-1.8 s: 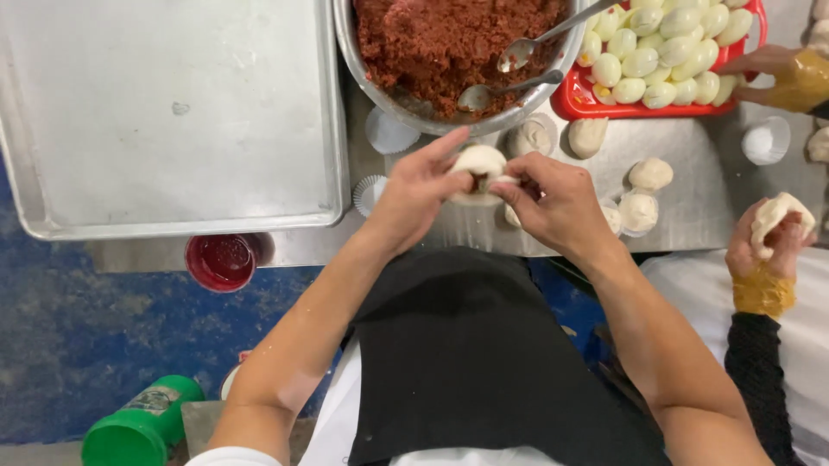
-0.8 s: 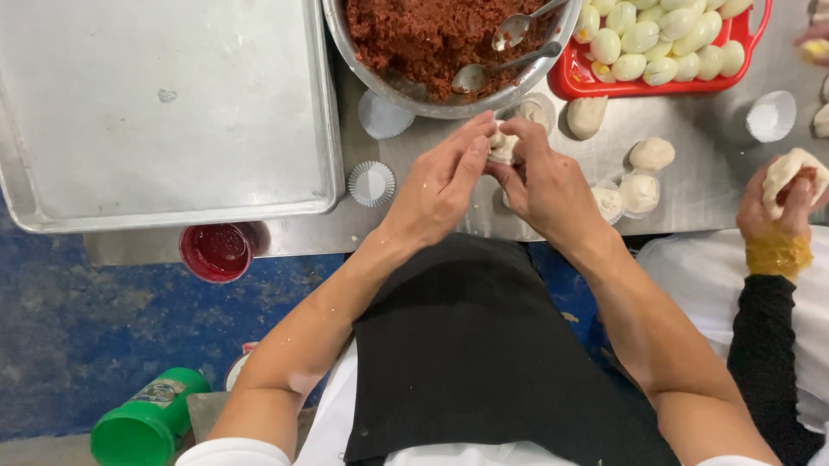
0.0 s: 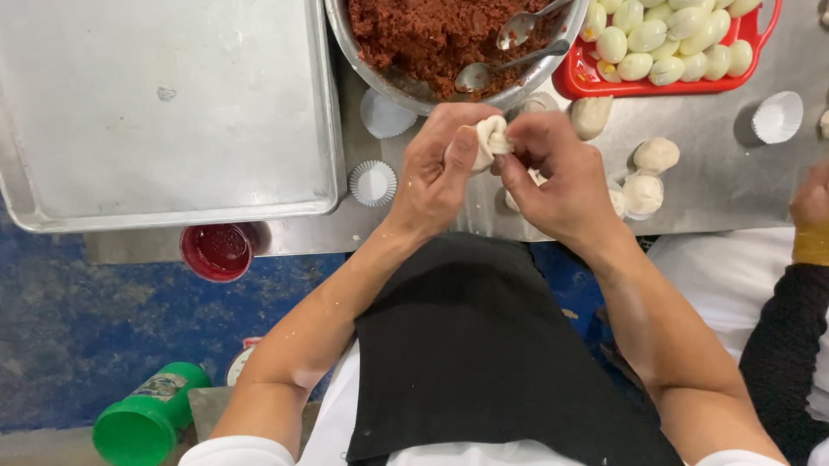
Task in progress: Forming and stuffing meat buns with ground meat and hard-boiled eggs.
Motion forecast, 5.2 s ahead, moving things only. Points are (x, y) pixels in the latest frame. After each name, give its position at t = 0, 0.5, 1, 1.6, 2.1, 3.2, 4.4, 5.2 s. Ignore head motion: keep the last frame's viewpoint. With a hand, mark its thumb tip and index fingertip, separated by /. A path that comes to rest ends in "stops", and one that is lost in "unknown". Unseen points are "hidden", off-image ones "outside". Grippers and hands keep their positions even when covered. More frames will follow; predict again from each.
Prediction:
pleated stuffed bun: (487, 141) (484, 154) (475, 160) (475, 168) (452, 182) (496, 176) (493, 177) (437, 182)
flattened white paper liner: (389, 111) (389, 111) (389, 111) (389, 111) (389, 111) (394, 113) (447, 176) (412, 179)
fluted white paper liner: hidden hidden hidden hidden hidden hidden (448, 188) (418, 198)
left hand: (472, 132)/(497, 118) (478, 121)/(502, 132) (457, 120)/(492, 140) (465, 128)/(482, 117) (425, 114)/(483, 139) (415, 147)/(405, 140) (401, 172)/(418, 191) (380, 173)/(410, 198)
right hand: (503, 159)/(514, 132) (500, 164)/(508, 143) (490, 165)/(492, 146) (485, 183)/(487, 173) (460, 198)/(458, 163) (486, 192)/(499, 155) (487, 190)/(497, 159) (438, 199)/(441, 163)

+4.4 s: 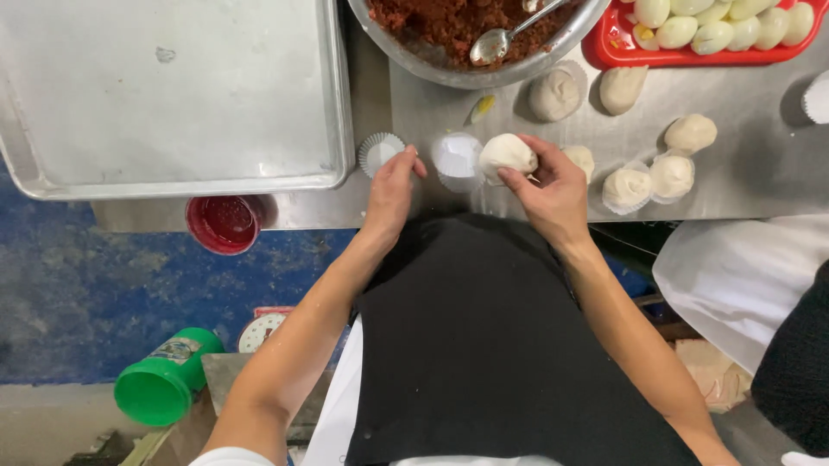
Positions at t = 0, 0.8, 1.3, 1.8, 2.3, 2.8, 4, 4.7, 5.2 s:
pleated stuffed bun: (506, 158) (446, 161) (479, 153) (273, 151) (281, 151) stops
white bun dough: (622, 88) (622, 88) (622, 88) (622, 88) (622, 88) (624, 98) (465, 170) (461, 185) (434, 143)
white paper liner: hidden hidden (454, 131) (262, 145) (279, 145) stops
flattened white paper liner: (457, 155) (420, 157) (419, 112) stops
fluted white paper liner: (459, 168) (426, 178) (464, 168) stops
left hand: (409, 150)/(427, 171) (387, 150)/(417, 178) (385, 130)/(403, 123) (20, 271)/(180, 329) (290, 326)/(273, 334) (297, 290)/(306, 318) (415, 45)/outside (470, 200)/(460, 196) (425, 123)/(444, 128)
right hand: (500, 172)/(512, 138) (447, 181)/(451, 142) (476, 167)/(478, 131) (273, 180)/(250, 130) (581, 109)/(587, 100) (630, 89)/(637, 84) (483, 105)/(635, 3) (522, 75)/(519, 62) (580, 4)/outside

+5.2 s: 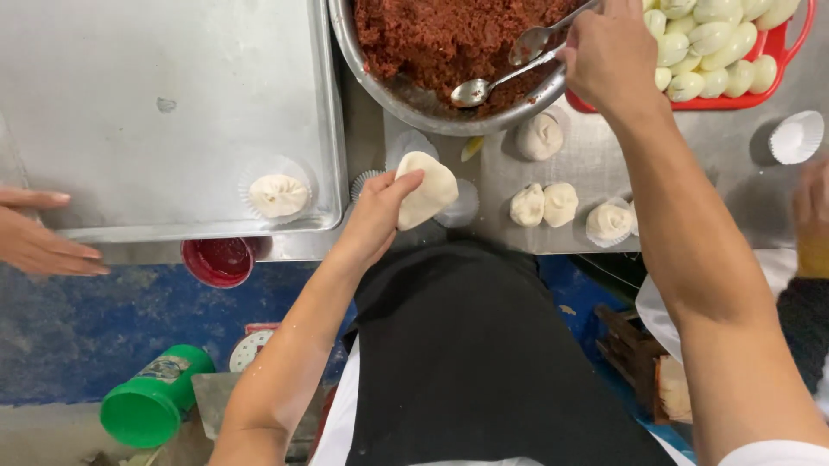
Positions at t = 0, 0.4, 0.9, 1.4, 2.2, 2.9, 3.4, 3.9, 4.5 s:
white bun dough: (426, 189) (427, 183) (405, 149) (424, 160) (396, 109) (405, 157) (415, 177) (422, 177) (422, 183)
metal spoon: (505, 78) (491, 83) (480, 84) (491, 105) (497, 91) (499, 102) stops
hard-boiled egg slice: (473, 148) (473, 148) (473, 148) (473, 148) (473, 148) (473, 148) (466, 152) (467, 153) (456, 164)
left hand: (418, 173)/(436, 175) (416, 167)/(433, 165) (406, 146)/(412, 131) (401, 130)/(432, 135) (388, 93)/(391, 79) (396, 138)/(407, 128) (401, 160)/(417, 154) (412, 161)/(424, 154) (414, 169)/(426, 161)
right hand: (562, 57)/(577, 49) (533, 82)/(538, 77) (501, 112)/(502, 108) (522, 125)/(509, 115) (523, 123)/(518, 101) (512, 152)/(511, 143) (468, 164)/(472, 136) (462, 165)/(470, 140) (454, 175)/(455, 149)

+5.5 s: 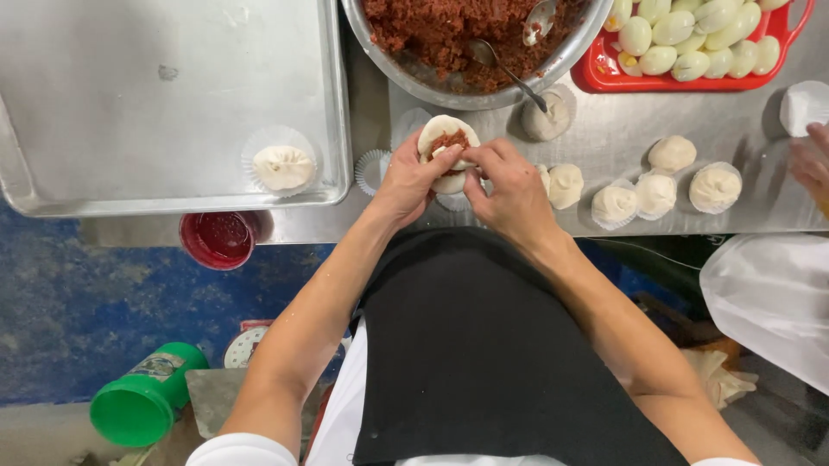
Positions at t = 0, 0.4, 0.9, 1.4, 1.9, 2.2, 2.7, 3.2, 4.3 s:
white bun dough: (448, 151) (455, 157) (463, 135) (478, 157) (484, 165) (480, 175) (483, 142) (491, 149) (483, 151)
hard-boiled egg slice: (447, 153) (451, 152) (448, 151) (448, 164) (459, 177) (466, 185) (473, 130) hidden hidden
left hand: (453, 148)/(456, 131) (462, 155)/(468, 133) (477, 149)/(466, 109) (486, 169)/(493, 133) (494, 164)/(509, 143) (485, 156)/(512, 139) (455, 126)/(477, 117) (479, 155)/(495, 120) (441, 144)/(478, 113)
right hand: (467, 173)/(465, 154) (472, 148)/(467, 131) (494, 156)/(500, 142) (509, 166)/(519, 136) (511, 176)/(518, 137) (500, 180)/(508, 140) (503, 165)/(511, 153) (492, 172)/(507, 137) (505, 156)/(507, 145)

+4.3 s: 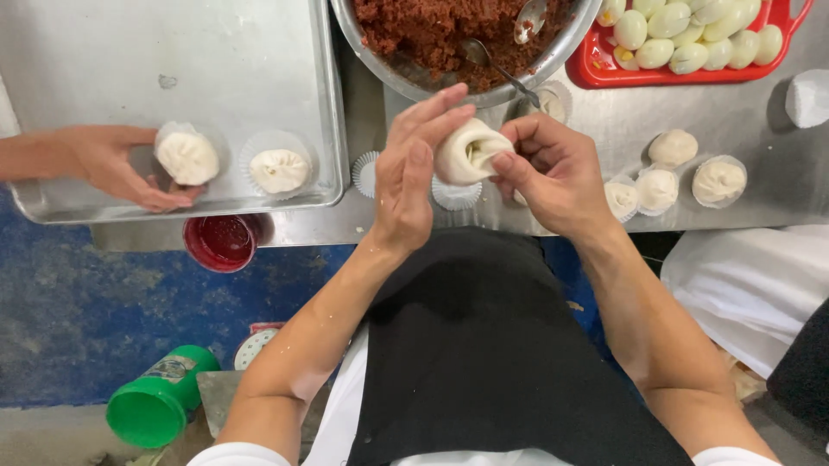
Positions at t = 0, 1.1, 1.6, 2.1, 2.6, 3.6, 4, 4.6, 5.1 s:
white bun dough: (471, 151) (466, 139) (463, 142) (458, 150) (451, 153) (427, 149) (359, 116) (283, 75) (283, 75)
pleated bun in paper liner: (551, 102) (551, 102) (551, 102) (551, 102) (551, 102) (551, 102) (551, 102) (551, 102) (435, 140)
flattened white paper liner: (408, 132) (408, 132) (408, 132) (408, 132) (408, 132) (408, 132) (347, 114) (283, 70) (283, 70)
left hand: (425, 145)/(464, 113) (411, 89)/(467, 90) (426, 113)/(478, 113) (420, 124)/(470, 118) (407, 103)/(464, 132) (349, 167)/(371, 159) (340, 174)/(383, 178) (384, 174)/(414, 204) (389, 178)/(418, 209)
right hand: (495, 155)/(497, 145) (493, 151)/(500, 136) (486, 151)/(489, 140) (478, 156)/(482, 147) (465, 184)/(477, 108) (417, 174)/(423, 135) (348, 148)/(353, 85) (482, 129)/(491, 113) (427, 160)/(433, 108)

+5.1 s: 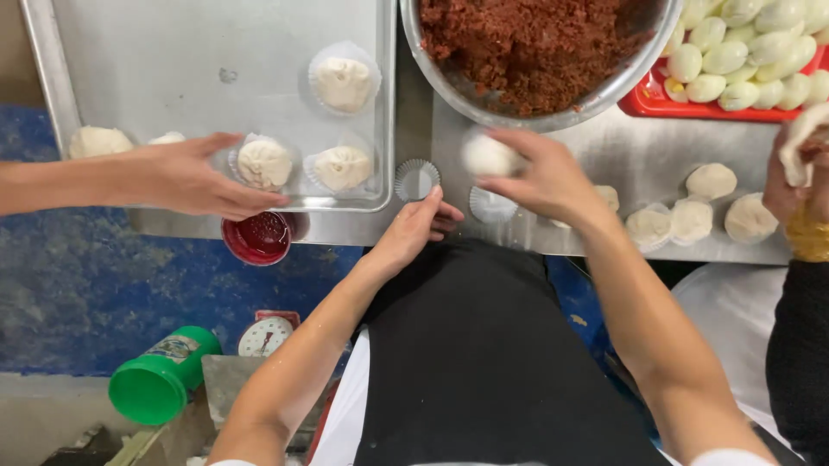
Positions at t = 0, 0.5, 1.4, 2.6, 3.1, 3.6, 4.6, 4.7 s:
pleated bun in paper liner: (490, 157) (353, 1) stops
white dough ball: (711, 181) (711, 181) (711, 181) (711, 181) (711, 181) (711, 181) (495, 189) (507, 151)
pleated bun in paper liner: (649, 225) (649, 225) (657, 222) (80, 96) (99, 89) hidden hidden hidden
large pleated bun in liner: (750, 217) (750, 217) (754, 203) (167, 118) (222, 81) stops
left hand: (437, 190)/(460, 221) (454, 189)/(468, 219) (634, 244)/(649, 226) (67, 92)/(68, 85) (197, 112)/(206, 96) (427, 124)/(439, 105) (503, 111)/(559, 64) (494, 77)/(561, 31)
right hand: (481, 176)/(491, 125) (417, 76)/(429, 31) (730, 197)/(802, 218) (196, 150)/(131, 94) (264, 152)/(238, 79) (700, 200)/(720, 213) (586, 93)/(608, 22) (586, 86)/(644, 9)

